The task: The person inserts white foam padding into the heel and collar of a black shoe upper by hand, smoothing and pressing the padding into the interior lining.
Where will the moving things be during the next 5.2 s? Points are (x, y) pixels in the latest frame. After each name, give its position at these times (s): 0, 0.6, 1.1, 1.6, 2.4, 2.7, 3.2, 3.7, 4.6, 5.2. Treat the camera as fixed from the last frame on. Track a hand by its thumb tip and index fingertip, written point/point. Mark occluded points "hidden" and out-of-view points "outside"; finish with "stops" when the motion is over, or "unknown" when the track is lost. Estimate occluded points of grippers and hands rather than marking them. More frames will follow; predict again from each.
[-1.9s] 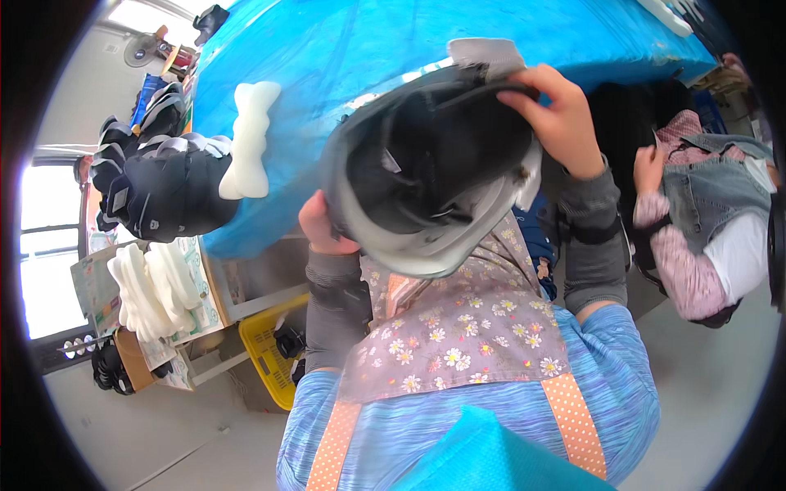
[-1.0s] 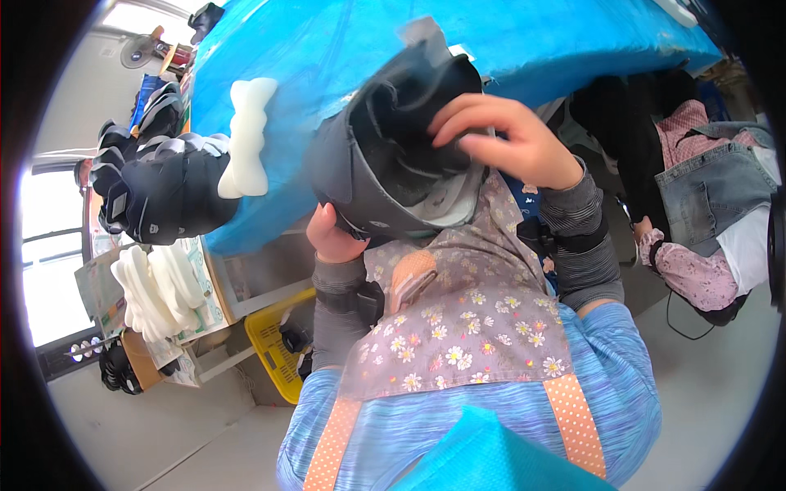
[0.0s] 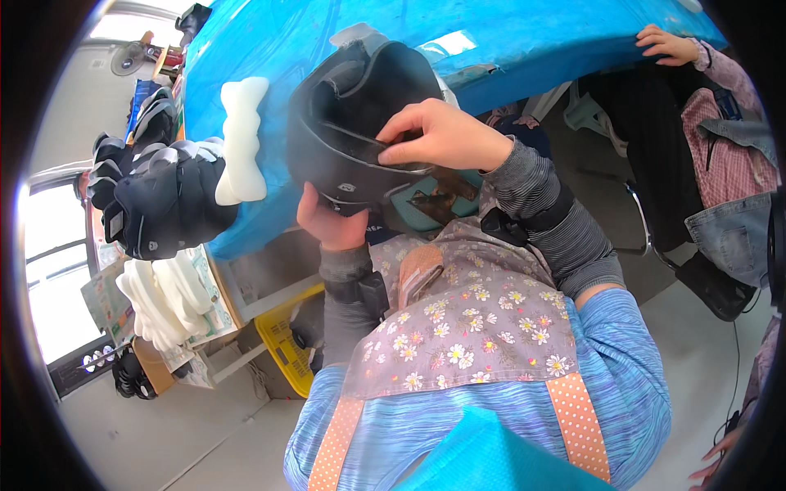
black shoe upper: (362, 120) (376, 101) (392, 117) (397, 107) (398, 113) (394, 114) (379, 113) (370, 161) (389, 173) (432, 231)
left hand: (304, 184)/(320, 146) (339, 123)/(315, 108) (369, 153)/(330, 125) (349, 125)/(338, 106) (355, 125)/(341, 106) (355, 120)/(343, 103) (353, 146)/(310, 113) (339, 167)/(307, 136) (346, 162)/(329, 124) (395, 235)/(388, 167)
right hand: (389, 165)/(383, 150) (377, 160)/(376, 149) (389, 113)/(386, 118) (378, 161)/(377, 145) (388, 164)/(379, 158) (383, 177)/(381, 166) (359, 154)/(355, 152) (356, 156)/(333, 162) (357, 135)/(360, 127) (445, 199)/(434, 188)

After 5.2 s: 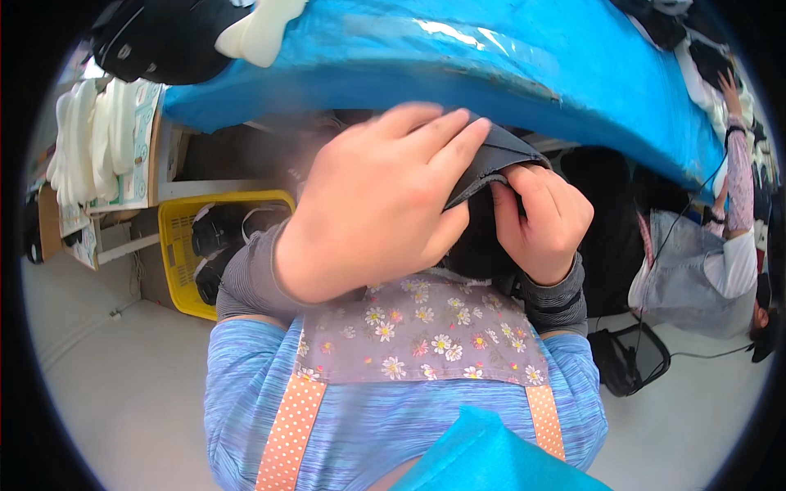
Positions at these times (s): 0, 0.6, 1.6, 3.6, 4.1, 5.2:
black shoe upper: (481, 196) (460, 243) (437, 244) (435, 250) (435, 234) (437, 235)
left hand: (444, 180)/(490, 116) (435, 214)/(488, 178) (428, 209)/(443, 185) (446, 198)/(445, 186) (432, 177)/(444, 173) (445, 191)/(457, 182)
right hand: (498, 175)/(505, 161) (476, 213)/(488, 209) (425, 250)/(441, 242) (463, 215)/(474, 223) (455, 236)/(470, 240) (484, 209)/(499, 216)

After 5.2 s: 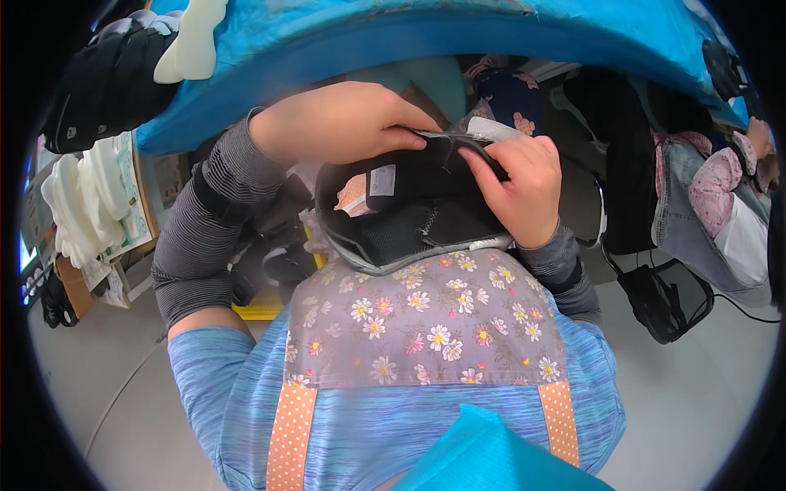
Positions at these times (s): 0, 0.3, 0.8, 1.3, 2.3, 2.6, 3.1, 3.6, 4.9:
black shoe upper: (420, 199) (415, 197) (426, 178) outside (455, 213) (453, 205) (459, 200) (469, 207) (454, 203)
left hand: (416, 147)/(431, 133) (408, 144)/(422, 132) (412, 131)/(391, 106) (290, 11)/(321, 44) (503, 154)/(512, 146) (482, 148)/(486, 136) (485, 182)/(486, 166) (479, 178)/(473, 176) (470, 149)/(463, 131)
right hand: (470, 157)/(490, 162) (472, 147)/(498, 154) (495, 103)/(516, 100) (577, 158)/(592, 57) (533, 176)/(515, 144) (528, 168)/(508, 140) (533, 167)/(513, 136) (526, 169)/(511, 154) (498, 158)/(495, 141)

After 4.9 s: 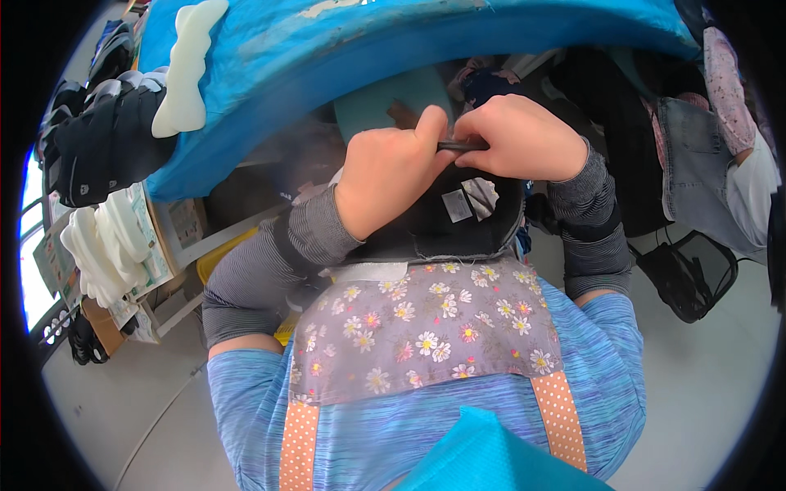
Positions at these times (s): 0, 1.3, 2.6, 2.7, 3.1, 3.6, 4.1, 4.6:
left hand: (444, 155)/(430, 139) (423, 182)/(417, 174) (420, 164)/(398, 160) (423, 173)/(404, 169) (418, 165)/(406, 154) (426, 192)/(423, 178) (413, 158)/(401, 150) (425, 157)/(415, 148)
right hand: (473, 159)/(469, 142) (458, 141)/(450, 133) unknown

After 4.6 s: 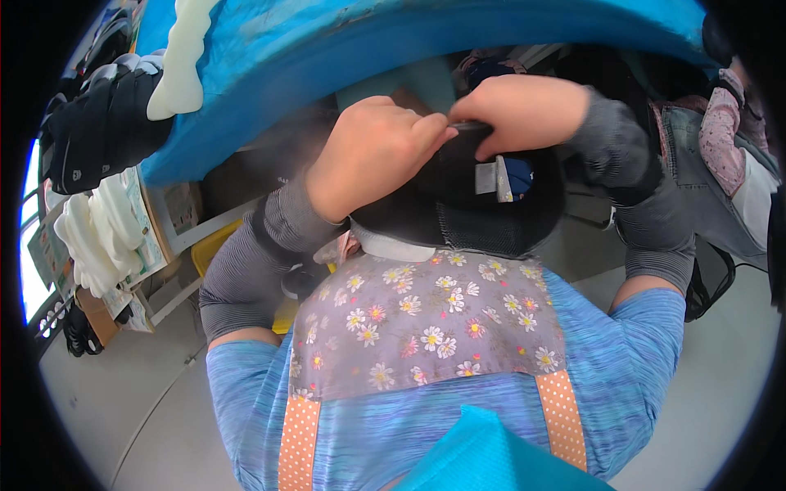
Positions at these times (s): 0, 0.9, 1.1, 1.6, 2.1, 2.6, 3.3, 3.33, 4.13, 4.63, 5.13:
black shoe upper: (454, 190) (461, 173) (460, 170) (435, 170) (547, 111) (488, 160) (482, 174) (483, 174) (299, 61) (278, 221) (185, 123)
left hand: (441, 142)/(432, 132) (421, 134)/(397, 131) (414, 117)/(387, 115) (384, 117)/(348, 117) (431, 129)/(428, 57) (391, 127)/(392, 88) (395, 163)/(408, 108) (397, 163)/(410, 109) (299, 73)/(308, 52) (268, 81)/(302, 57) (238, 80)/(272, 48)
right hand: (488, 150)/(461, 119) (489, 132)/(493, 124) (492, 130)/(497, 126) (459, 127)/(447, 98) (547, 60)/(520, 26) (458, 120)/(452, 74) (441, 81)/(440, 30) (443, 85)/(444, 34) (356, 60)/(362, 44) (361, 70)/(363, 35) (328, 79)/(344, 61)

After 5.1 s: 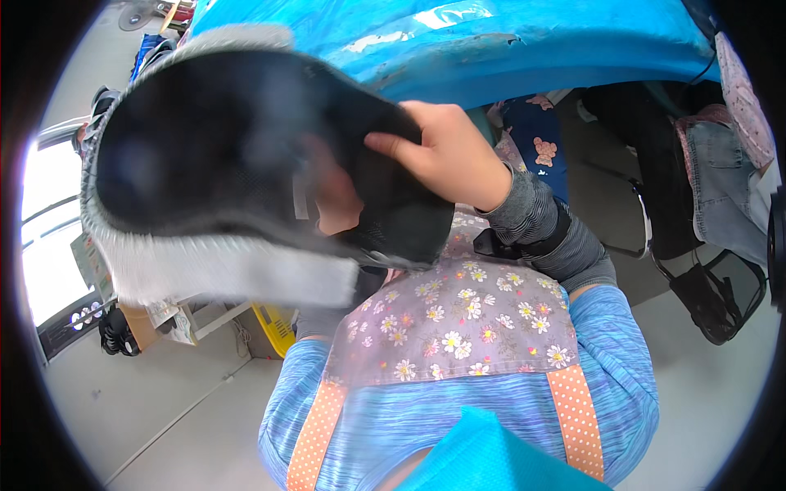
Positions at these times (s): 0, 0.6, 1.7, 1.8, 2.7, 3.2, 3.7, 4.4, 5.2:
black shoe upper: (258, 172) (302, 222) (497, 188) (499, 191) (489, 221) (478, 231) (498, 253) (517, 186) (519, 194)
left hand: (298, 139)/(323, 109) (295, 149)/(291, 126) (440, 186)/(438, 155) (444, 189)/(437, 164) (440, 175)/(408, 169) (429, 190)/(415, 171) (440, 213)/(430, 197) (470, 174)/(467, 154) (484, 196)/(455, 187)
right hand: (370, 145)/(383, 128) (368, 160)/(381, 106) (481, 94)/(457, 79) (483, 100)/(461, 89) (460, 133)/(453, 122) (452, 140)/(443, 137) (456, 178)/(473, 160) (442, 127)/(450, 69) (470, 108)/(472, 108)

